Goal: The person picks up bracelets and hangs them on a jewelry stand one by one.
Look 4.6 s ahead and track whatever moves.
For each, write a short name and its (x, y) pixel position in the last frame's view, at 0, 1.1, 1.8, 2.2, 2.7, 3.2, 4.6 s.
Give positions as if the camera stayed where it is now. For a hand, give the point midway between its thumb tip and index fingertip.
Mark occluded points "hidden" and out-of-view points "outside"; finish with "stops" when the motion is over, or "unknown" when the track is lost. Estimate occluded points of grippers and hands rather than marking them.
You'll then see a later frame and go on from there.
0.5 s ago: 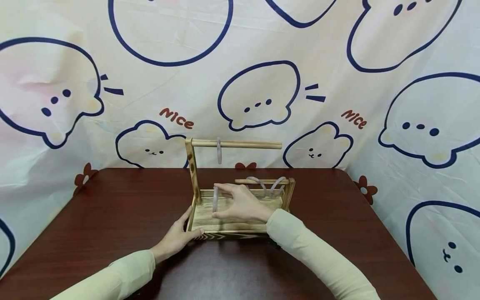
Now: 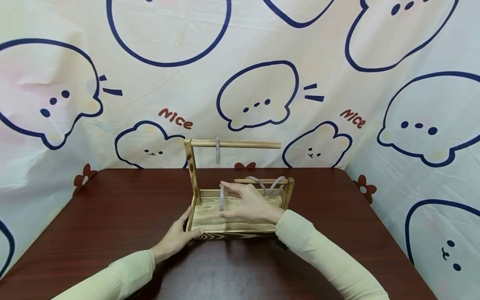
pale lilac translucent bangle: (222, 198) (253, 182) (277, 166) (283, 157) (283, 148) (279, 141) (251, 143)
right hand: (214, 197) (246, 180) (271, 163) (276, 156) (276, 147) (271, 141) (242, 143)

